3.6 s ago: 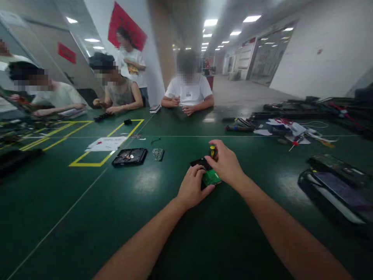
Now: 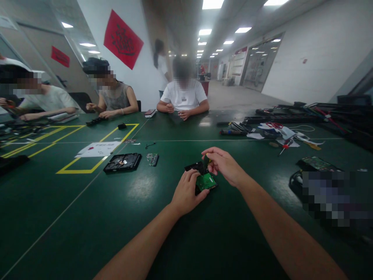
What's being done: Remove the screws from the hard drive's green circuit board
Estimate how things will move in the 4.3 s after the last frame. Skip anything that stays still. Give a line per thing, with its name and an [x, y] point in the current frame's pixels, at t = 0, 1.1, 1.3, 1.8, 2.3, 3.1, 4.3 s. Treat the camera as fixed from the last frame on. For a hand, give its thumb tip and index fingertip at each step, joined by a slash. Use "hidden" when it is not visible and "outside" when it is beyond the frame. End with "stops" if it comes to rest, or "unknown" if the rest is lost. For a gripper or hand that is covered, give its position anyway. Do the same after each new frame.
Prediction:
left hand: [207, 189]/[203, 174] [205, 182]/[198, 169] [190, 172]/[189, 176] [192, 171]/[186, 184] [185, 173]/[190, 183] [192, 172]/[197, 173] [209, 188]/[204, 176]

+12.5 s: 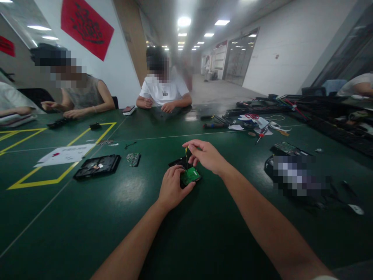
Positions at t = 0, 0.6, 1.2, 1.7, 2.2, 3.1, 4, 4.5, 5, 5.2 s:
yellow and black screwdriver: [188, 153] [189, 156] [188, 154] [191, 151] [200, 143] hidden hidden hidden hidden hidden
right hand: [188, 146]/[183, 147] [187, 148]/[184, 149] [187, 148]/[187, 150] [185, 153]/[186, 152] [196, 139]/[196, 135] [207, 154]/[207, 154] [207, 154]/[207, 154] [202, 161]/[201, 162] [194, 166]/[194, 167] [194, 166]/[194, 167]

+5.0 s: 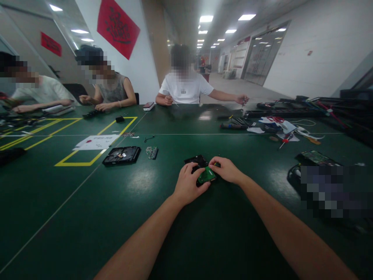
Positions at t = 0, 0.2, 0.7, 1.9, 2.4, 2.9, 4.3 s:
left hand: [207, 183]/[206, 169] [207, 183]/[206, 169] [207, 184]/[206, 168] [206, 190]/[204, 164] [203, 202]/[207, 174] [206, 205]/[211, 179] [207, 206]/[211, 180]

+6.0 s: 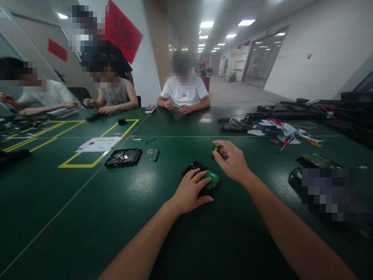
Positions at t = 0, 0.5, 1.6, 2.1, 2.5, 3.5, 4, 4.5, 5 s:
right hand: [216, 152]/[214, 142] [216, 152]/[213, 143] [216, 149]/[213, 145] [213, 150]/[218, 149] [216, 151]/[207, 148] [214, 152]/[209, 145] [215, 150]/[213, 143] [211, 153]/[215, 146] [211, 153]/[212, 146]

